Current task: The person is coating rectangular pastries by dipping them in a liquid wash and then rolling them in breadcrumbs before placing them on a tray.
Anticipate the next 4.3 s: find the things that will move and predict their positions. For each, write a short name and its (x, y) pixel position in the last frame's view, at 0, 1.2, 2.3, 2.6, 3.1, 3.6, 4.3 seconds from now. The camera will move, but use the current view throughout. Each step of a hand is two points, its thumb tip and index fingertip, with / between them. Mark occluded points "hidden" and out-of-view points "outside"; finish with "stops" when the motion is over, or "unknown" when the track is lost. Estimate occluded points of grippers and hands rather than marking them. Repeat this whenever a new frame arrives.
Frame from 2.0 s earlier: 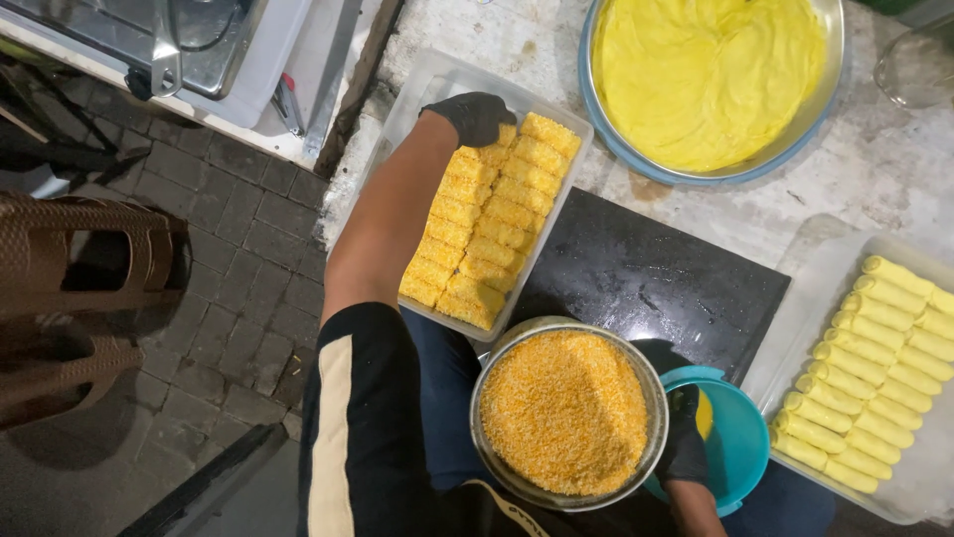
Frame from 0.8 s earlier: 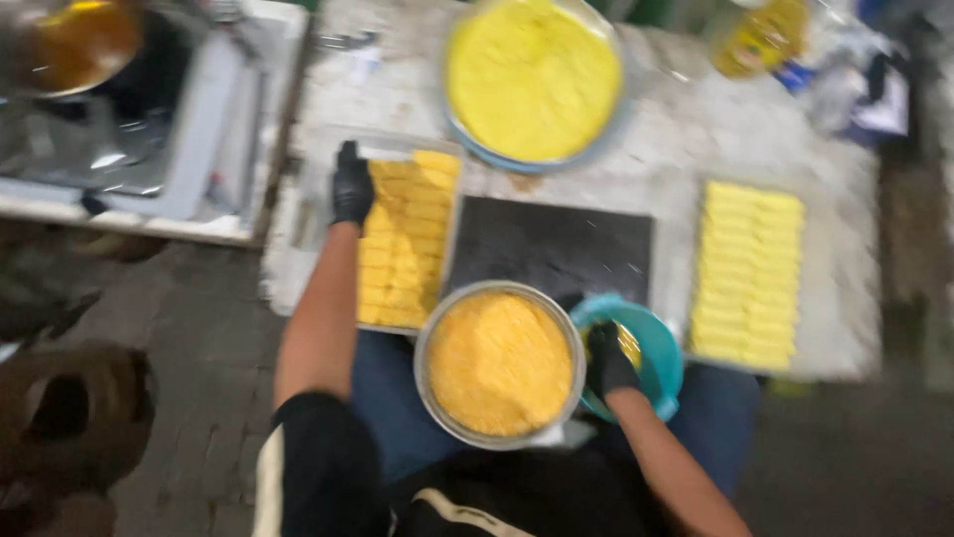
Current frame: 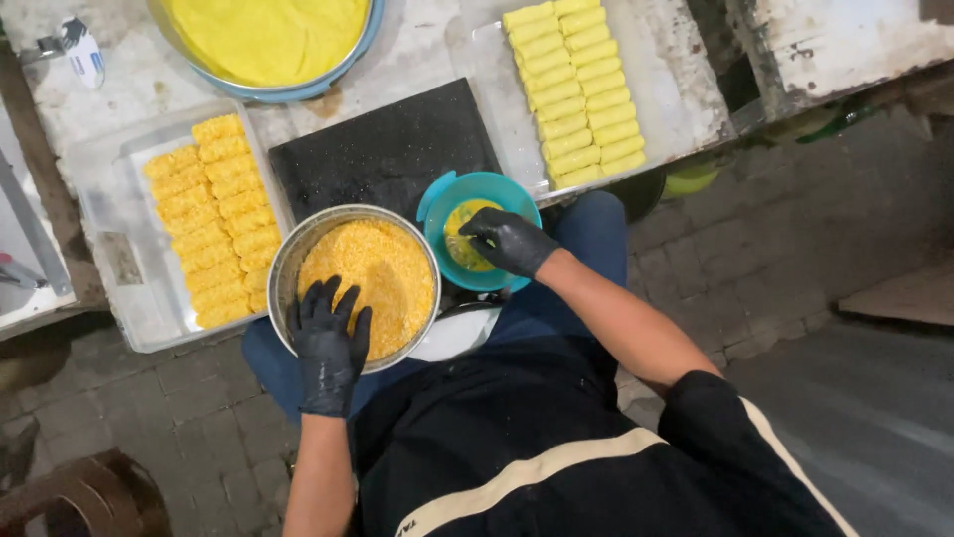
yellow pastry roll: (572, 161) (574, 161) (549, 151) (514, 195) (478, 226) stops
right hand: (469, 237)/(462, 229) (581, 164)/(582, 146) (564, 157)/(559, 143) (516, 214)/(515, 191) (491, 236)/(485, 219) (477, 231)/(479, 215) (490, 230)/(480, 211)

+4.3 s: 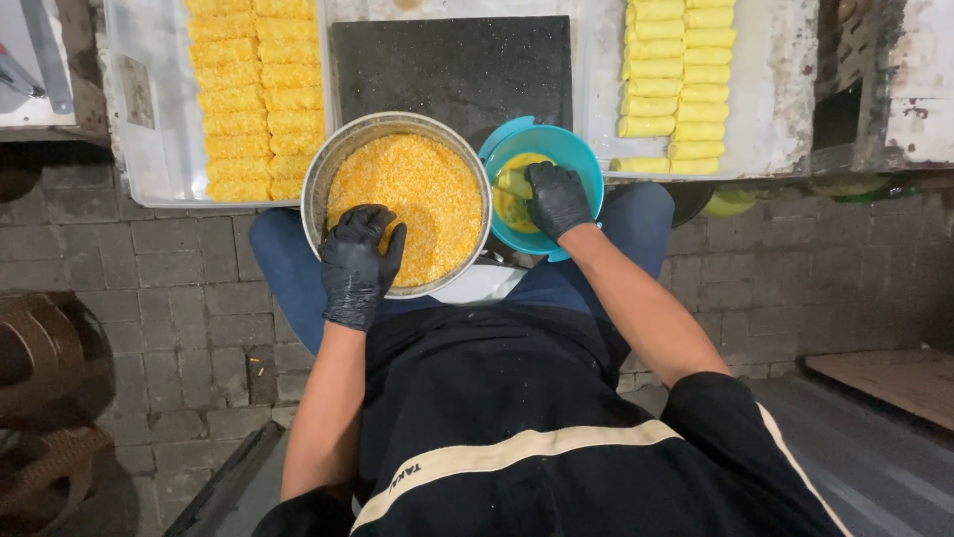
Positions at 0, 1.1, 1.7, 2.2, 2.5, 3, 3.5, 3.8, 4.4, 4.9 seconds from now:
yellow pastry roll: (519, 183) (522, 184) (521, 184) (522, 179) (522, 180) (524, 182) (526, 175) (524, 177) (534, 182) (547, 202)

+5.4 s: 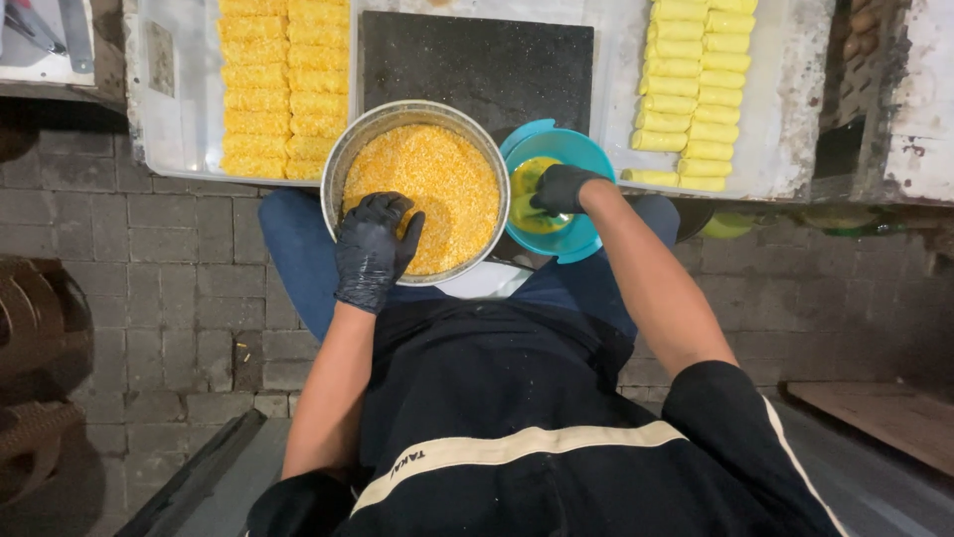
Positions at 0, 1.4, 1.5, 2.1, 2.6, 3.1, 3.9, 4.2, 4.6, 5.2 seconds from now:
yellow pastry roll: (537, 203) (528, 208) (528, 208) (523, 197) (534, 202) (551, 191) (567, 188) (572, 181) (507, 186) (414, 189)
left hand: (421, 216)/(409, 208) (421, 215)/(408, 206) (422, 215)/(408, 206) (422, 216)/(409, 207) (422, 218)/(409, 209) (421, 218)/(408, 209) (421, 217)/(408, 206) (419, 217)/(407, 204) (376, 204)/(385, 183) (390, 203)/(387, 180)
right hand: (532, 206)/(542, 208) (528, 199)/(525, 184) (536, 191)/(533, 181) (515, 208)/(523, 180) (531, 214)/(528, 185) (537, 195)/(536, 172) (555, 203)/(553, 177) (564, 182)/(560, 171) (507, 220)/(506, 169) (480, 195)/(468, 182)

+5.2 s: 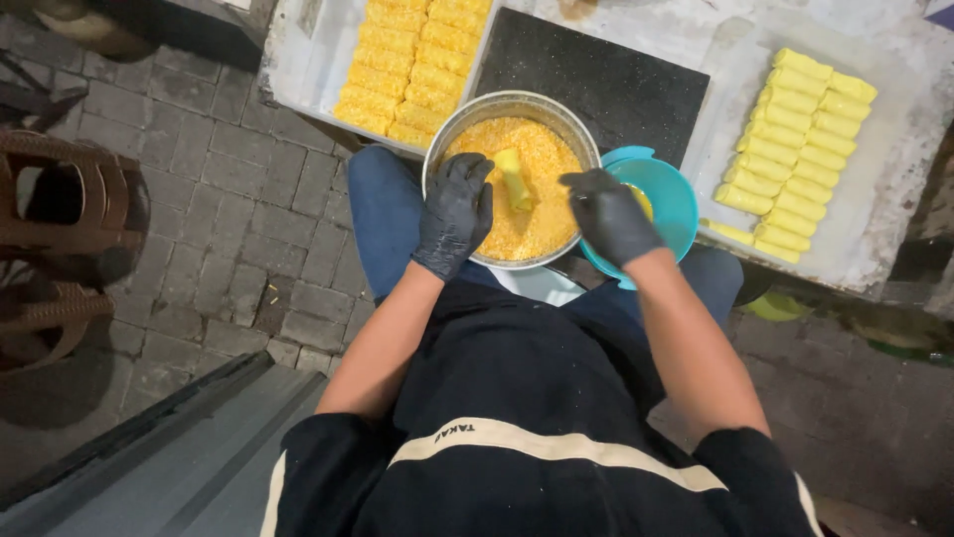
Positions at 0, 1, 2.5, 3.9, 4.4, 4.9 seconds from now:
left hand: (488, 187)/(494, 165) (522, 209)/(495, 160) (524, 213)/(524, 167) (540, 168)/(530, 165) (535, 180)/(526, 164) (541, 174)/(535, 172)
right hand: (574, 203)/(565, 188) (607, 222)/(610, 206) (603, 217)/(603, 206) (598, 222)/(598, 210) stops

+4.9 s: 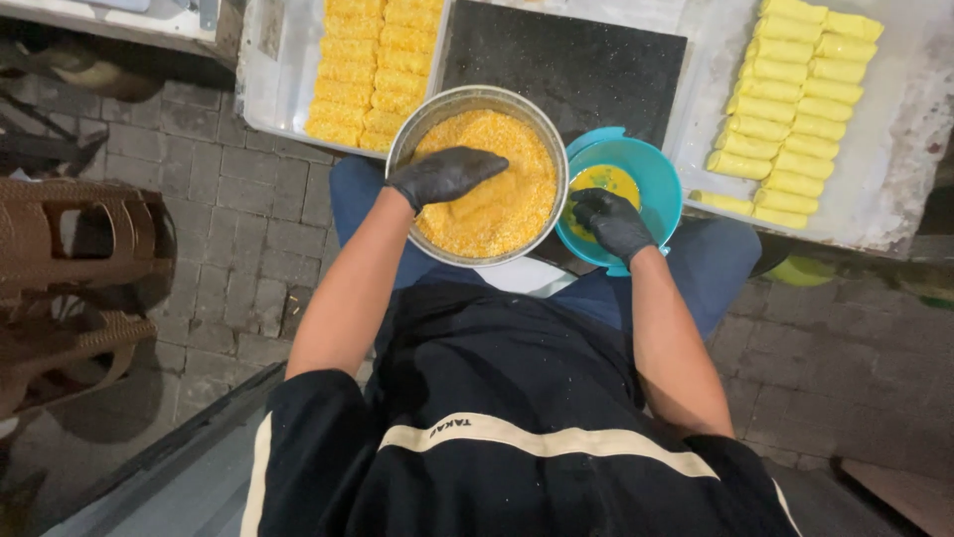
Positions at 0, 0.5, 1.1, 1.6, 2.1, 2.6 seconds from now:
yellow pastry roll: (480, 176) (482, 159) (479, 160) (485, 170) (480, 165) (387, 25)
left hand: (499, 168)/(499, 164) (478, 180)/(478, 143) (483, 185)/(473, 154) (482, 187)/(478, 163) (482, 185)/(483, 158) (387, 30)/(394, 15)
right hand: (573, 209)/(572, 198) (574, 211)/(572, 198) (573, 208)/(571, 196) (580, 205)/(587, 185) (578, 219)/(594, 182) (585, 186)/(590, 166)

